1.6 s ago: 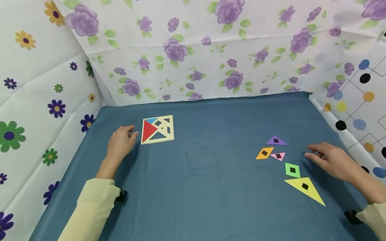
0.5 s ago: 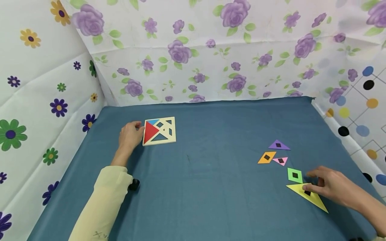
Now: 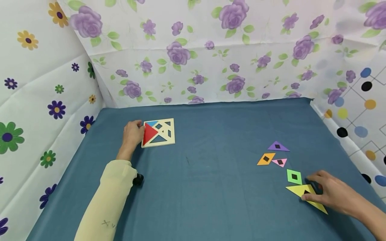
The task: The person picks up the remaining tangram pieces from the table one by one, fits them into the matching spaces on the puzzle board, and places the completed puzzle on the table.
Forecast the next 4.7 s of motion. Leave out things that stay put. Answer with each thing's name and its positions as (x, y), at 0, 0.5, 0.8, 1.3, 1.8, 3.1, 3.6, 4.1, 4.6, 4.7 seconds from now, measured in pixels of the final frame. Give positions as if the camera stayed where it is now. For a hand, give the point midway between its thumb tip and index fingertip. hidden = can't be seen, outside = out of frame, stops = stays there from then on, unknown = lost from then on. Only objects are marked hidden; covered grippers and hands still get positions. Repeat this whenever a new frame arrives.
wooden tangram puzzle board: (159, 133) (158, 133) (158, 133) (158, 133) (159, 133) (165, 139) (174, 144) (183, 148) (190, 151) (192, 152)
left hand: (141, 123) (144, 122) (145, 122) (145, 122) (146, 124) (151, 130) (160, 133) (168, 136) (175, 140) (177, 141)

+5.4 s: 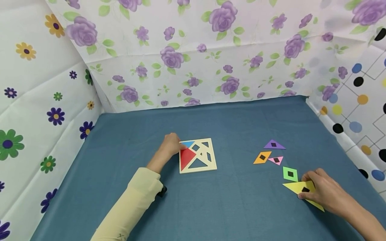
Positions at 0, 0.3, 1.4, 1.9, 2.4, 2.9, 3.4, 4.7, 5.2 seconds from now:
large yellow triangle piece: (305, 191) (304, 191) (304, 193) (302, 196) (300, 196) (296, 195) (290, 193) (282, 194) (282, 195)
right hand: (294, 186) (294, 187) (297, 185) (296, 189) (295, 190) (291, 191) (286, 190) (283, 190) (281, 192)

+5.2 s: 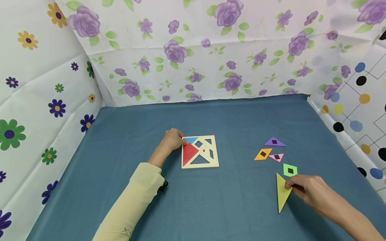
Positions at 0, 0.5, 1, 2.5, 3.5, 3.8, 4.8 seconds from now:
large yellow triangle piece: (283, 191) (282, 191) (282, 183) (261, 151) (232, 142) (224, 142) (214, 144)
right hand: (282, 188) (281, 189) (281, 182) (260, 147) (232, 137) (223, 137) (213, 136)

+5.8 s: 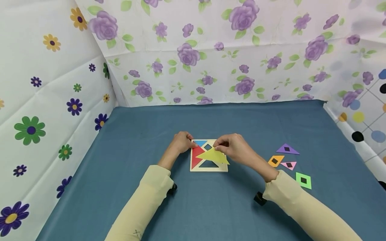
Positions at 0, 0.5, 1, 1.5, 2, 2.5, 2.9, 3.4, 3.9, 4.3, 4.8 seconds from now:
large yellow triangle piece: (213, 157) (210, 158) (209, 161) (208, 163) stops
right hand: (212, 148) (208, 149) (207, 152) (205, 153) stops

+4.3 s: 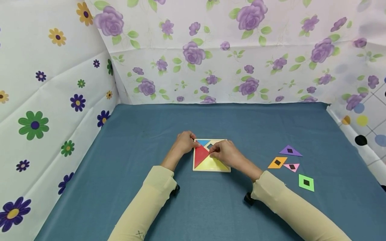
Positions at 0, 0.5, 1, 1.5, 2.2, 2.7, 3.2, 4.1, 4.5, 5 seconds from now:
right hand: (207, 154) (207, 155) (207, 155) (207, 156) (208, 156) (208, 156) (208, 157) (230, 153) (248, 150) (265, 150)

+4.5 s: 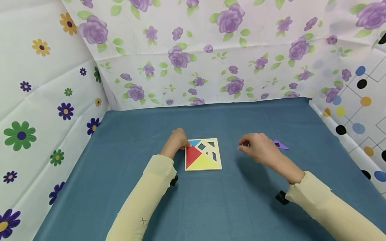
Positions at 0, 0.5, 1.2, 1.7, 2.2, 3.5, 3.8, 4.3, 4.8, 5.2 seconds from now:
right hand: (235, 147) (251, 145) (264, 149) (264, 152) (262, 154) (262, 154) (262, 155) (264, 155) stops

